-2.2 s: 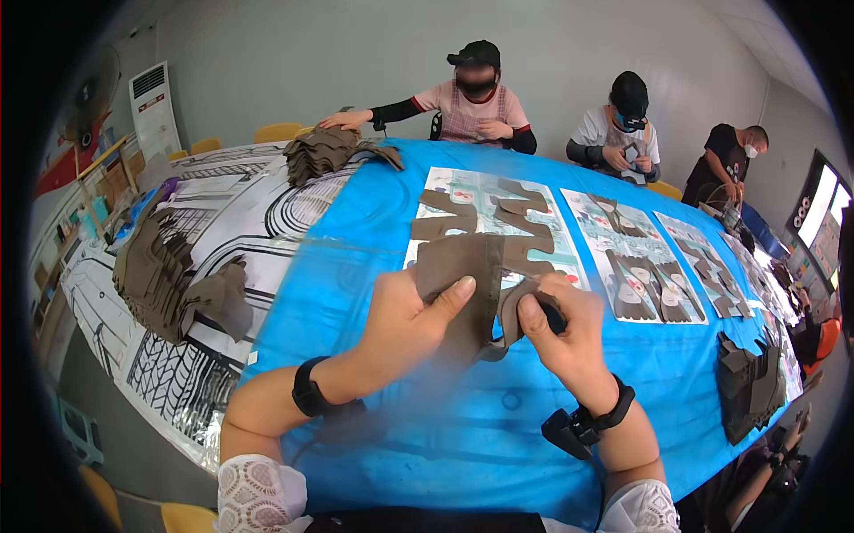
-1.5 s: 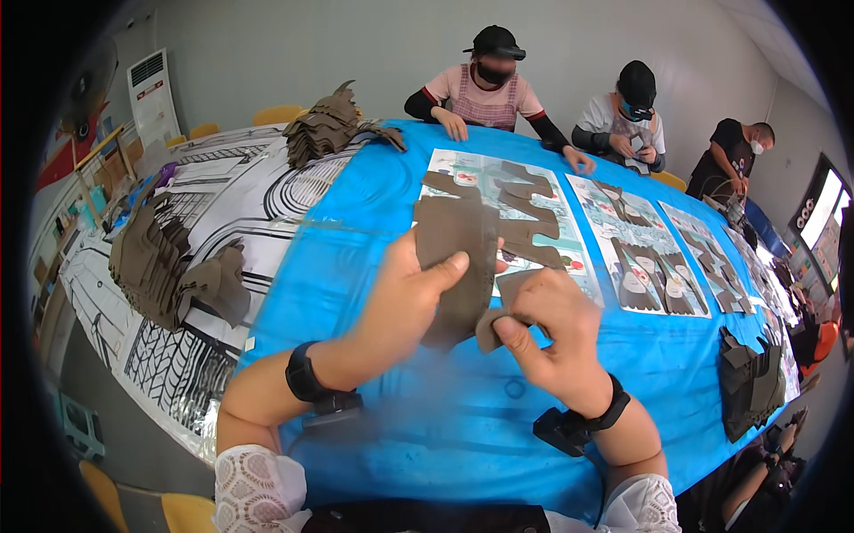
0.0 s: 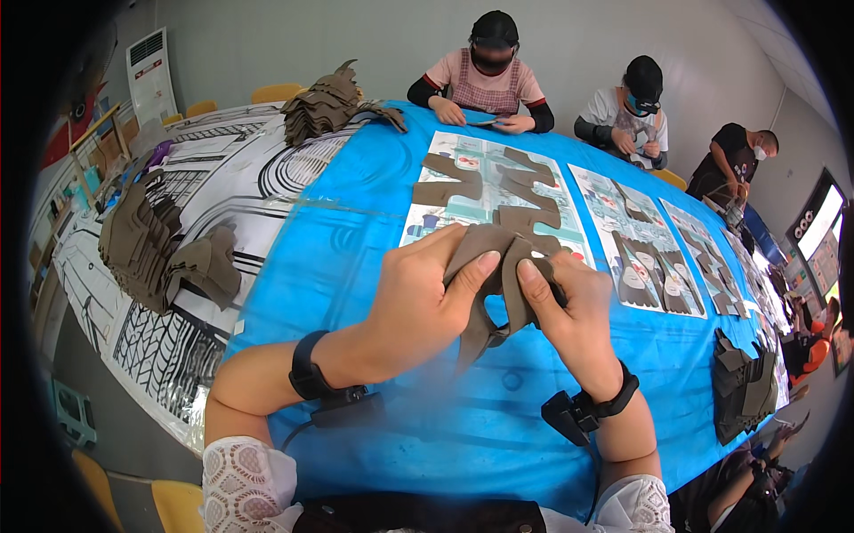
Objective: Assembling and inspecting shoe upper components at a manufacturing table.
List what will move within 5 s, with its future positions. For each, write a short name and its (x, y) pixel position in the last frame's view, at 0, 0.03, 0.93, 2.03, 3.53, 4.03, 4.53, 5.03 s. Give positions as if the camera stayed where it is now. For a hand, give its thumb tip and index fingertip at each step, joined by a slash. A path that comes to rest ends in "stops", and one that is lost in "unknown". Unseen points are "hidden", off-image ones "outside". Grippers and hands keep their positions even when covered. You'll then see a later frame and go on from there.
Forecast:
brown shoe upper assembly with strap: (494, 273) (494, 273) (493, 279) (494, 289) (530, 265) (531, 273) (521, 271) (463, 286)
left hand: (495, 257)/(488, 244) (495, 257)/(488, 245) (498, 267)/(490, 252) (505, 265)/(498, 244) (514, 273)/(471, 307) (521, 308)/(489, 296) (510, 281)/(493, 268) (462, 282)/(462, 268)
right hand: (517, 271)/(535, 292) (517, 270)/(535, 292) (516, 268)/(537, 292) (519, 273)/(529, 303) (527, 286)/(565, 269) (529, 286)/(567, 280) (530, 270)/(536, 260) (507, 283)/(523, 266)

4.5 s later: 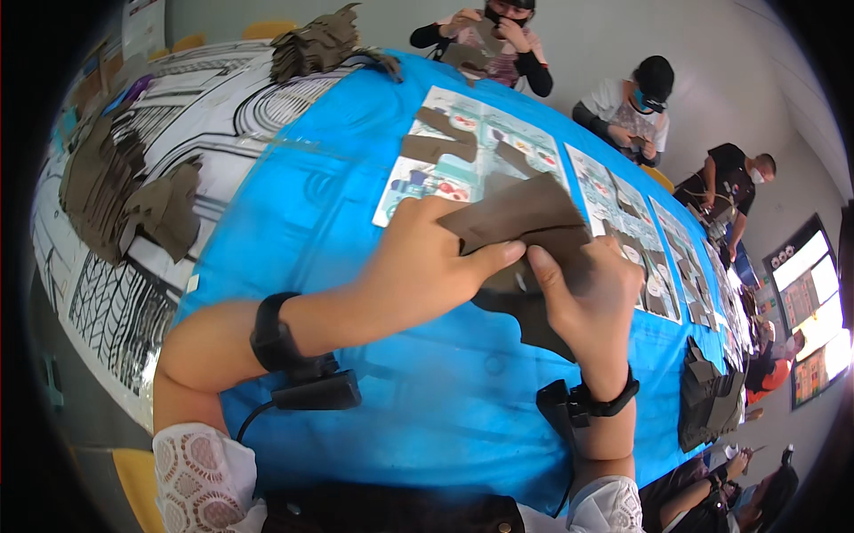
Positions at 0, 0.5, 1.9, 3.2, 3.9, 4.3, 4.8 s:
brown shoe upper assembly with strap: (527, 253) (463, 263) (483, 318) (501, 203) (425, 367) (426, 373) (432, 371)
left hand: (515, 264)/(494, 244) (457, 257)/(460, 240) (496, 267)/(478, 260) (453, 210)/(464, 157) (367, 412)/(391, 395) (374, 422)/(399, 401) (383, 389)/(422, 357)
right hand: (539, 254)/(547, 244) (515, 266)/(537, 250) (510, 257)/(509, 251) (559, 238)/(558, 206) (471, 427)/(455, 410) (469, 437)/(441, 411) (463, 417)/(455, 382)

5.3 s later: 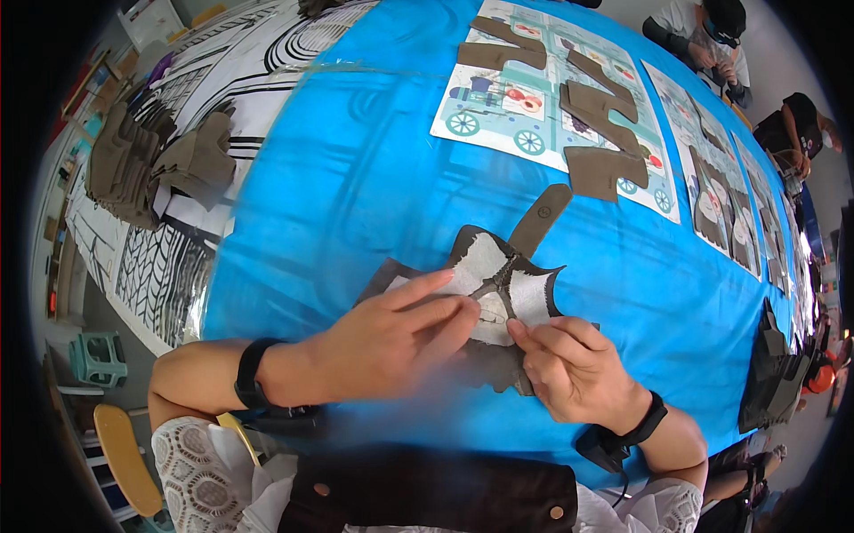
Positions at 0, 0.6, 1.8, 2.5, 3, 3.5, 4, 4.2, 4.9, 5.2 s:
brown shoe upper assembly with strap: (494, 309) (498, 308) (489, 312) (522, 173) (469, 276) (460, 315) (447, 334) (446, 338) (432, 336) (431, 345)
left hand: (447, 360)/(475, 314) (434, 349)/(470, 301) (428, 344)/(453, 338) (433, 310)/(448, 263) (418, 319)/(422, 251) (445, 359)/(446, 259) (436, 315)/(449, 255) (411, 310)/(447, 282) (427, 367)/(422, 318) (425, 383)/(420, 354)
right hand: (531, 373)/(527, 357) (523, 394)/(531, 372) (562, 409)/(555, 371) (573, 248)/(535, 200) (475, 343)/(486, 303) (450, 307)/(439, 256) (445, 312)/(445, 286) (446, 306)/(448, 289) (480, 326)/(454, 318) (476, 332)/(441, 326)

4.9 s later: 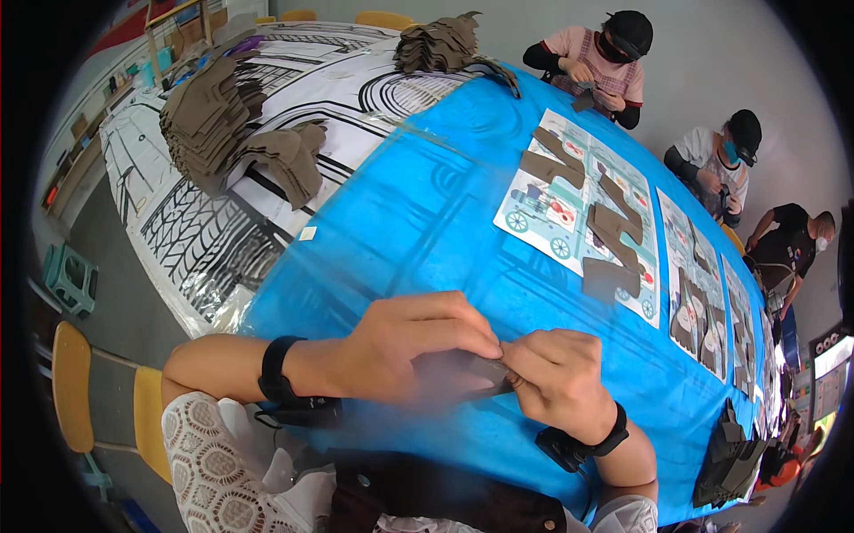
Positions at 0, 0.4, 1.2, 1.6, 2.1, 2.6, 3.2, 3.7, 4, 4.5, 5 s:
brown shoe upper assembly with strap: (467, 373) (466, 380) (511, 301) (508, 307) (461, 186) (296, 150) (308, 171) (319, 155) stops
brown shoe side panel: (608, 280) (608, 280) (608, 280) (608, 280) (608, 280) (608, 280) (596, 279) (590, 275) (583, 271) (580, 274) (546, 271)
brown shoe side panel: (614, 240) (614, 240) (614, 240) (614, 240) (614, 240) (614, 240) (614, 240) (614, 240) (614, 240) (614, 240) (587, 253)
left hand: (481, 385)/(494, 347) (478, 396)/(487, 371) (483, 358)/(469, 232) (487, 364)/(482, 250) (437, 250)/(418, 151) (300, 145)/(270, 136) (261, 215)/(292, 149) (247, 173)/(279, 123) (280, 180)/(310, 126) (380, 252)/(404, 212) (398, 280)/(425, 242)
right hand: (513, 368)/(501, 357) (509, 373)/(492, 360) (562, 295)/(548, 282) (556, 295)/(527, 300) (532, 318)/(515, 275) (481, 330)/(468, 320) (600, 286)/(598, 260) (603, 297)/(596, 264) (598, 290)/(590, 266) (576, 296)/(579, 267) (548, 302)/(542, 285)

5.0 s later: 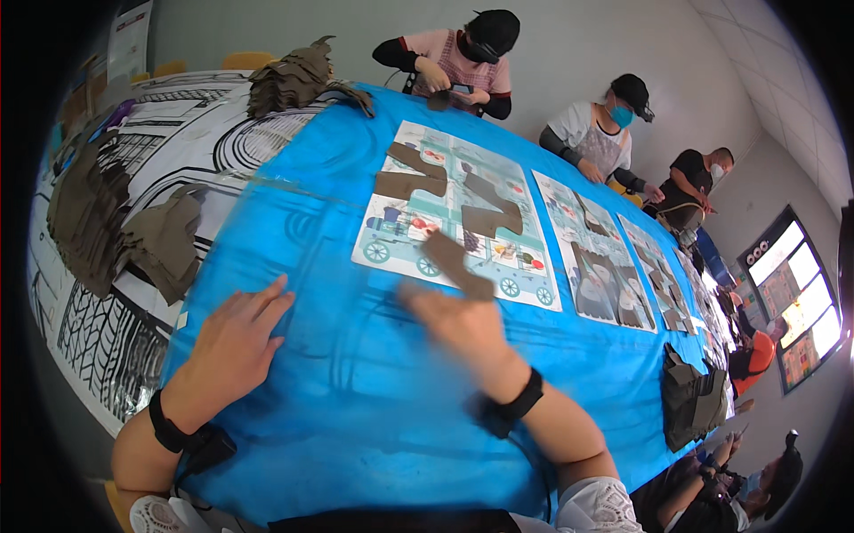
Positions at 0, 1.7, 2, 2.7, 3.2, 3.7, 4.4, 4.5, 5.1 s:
brown shoe side panel: (416, 296) (391, 333) (350, 313) (333, 300) (357, 353) (335, 257) (388, 298) (390, 306) (377, 445)
brown shoe side panel: (456, 264) (392, 270) (392, 270) (386, 266) (456, 244) (467, 202) (512, 327) (519, 330) (479, 449)
brown and white heel piece with strap: (591, 286) (502, 369) (428, 440) stops
left hand: (275, 345)/(287, 300) (354, 347)/(350, 283) (319, 296)/(312, 254) (330, 276)/(327, 226) (357, 285)/(374, 217) (358, 323)/(373, 255) (410, 362)/(408, 349) (416, 367)/(413, 360) (368, 405)/(393, 400)
right hand: (431, 323)/(418, 309) (514, 413)/(530, 338) (492, 430)/(484, 375) (466, 321)/(459, 293) (476, 277)/(464, 225) (464, 269)/(522, 198) (477, 357)/(467, 350) (478, 356)/(466, 357) (461, 408)/(455, 400)

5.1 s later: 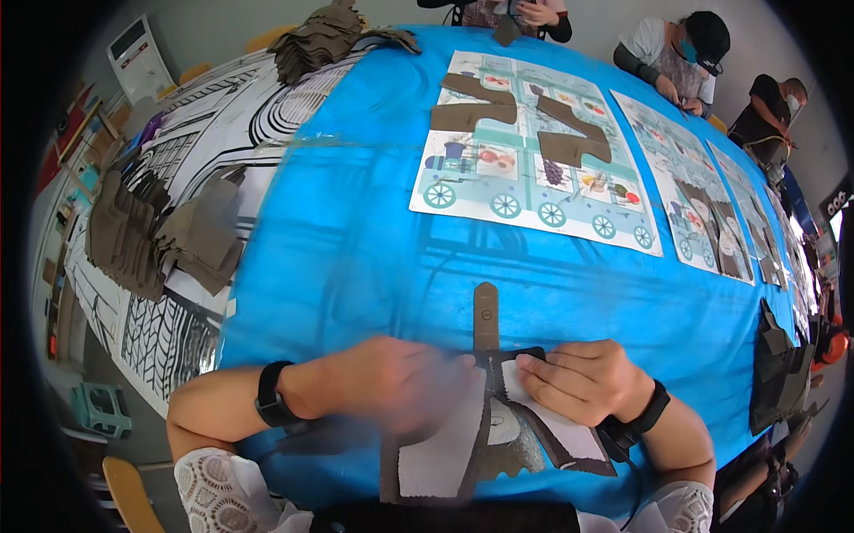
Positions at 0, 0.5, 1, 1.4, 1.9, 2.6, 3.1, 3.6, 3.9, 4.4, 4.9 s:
brown shoe side panel: (434, 446) (436, 462) (440, 456) (443, 455) (447, 453) (458, 450) (444, 448) (447, 447) (441, 452) (447, 449) (438, 382)
brown shoe side panel: (560, 426) (560, 443) (562, 443) (562, 443) (559, 441) (567, 439) (564, 441) (568, 439) (567, 442) (580, 427) (587, 381)
left hand: (437, 380)/(466, 374) (441, 391)/(463, 383) (446, 390)/(462, 378) (446, 391)/(461, 378) (445, 388)/(461, 380) (453, 387)/(461, 385) (449, 393)/(440, 392) (452, 394)/(444, 392) (448, 393)/(443, 391) (447, 393)/(452, 382) (459, 397)/(484, 376)
right hand: (544, 381)/(538, 373) (542, 388)/(539, 383) (542, 386)/(536, 381) (545, 382)/(536, 381) (540, 383)/(538, 382) (540, 381)/(537, 382) (538, 381)/(535, 382) (540, 382)/(535, 381) (538, 379)/(526, 379) (532, 383)/(521, 379) (537, 383)/(526, 371)

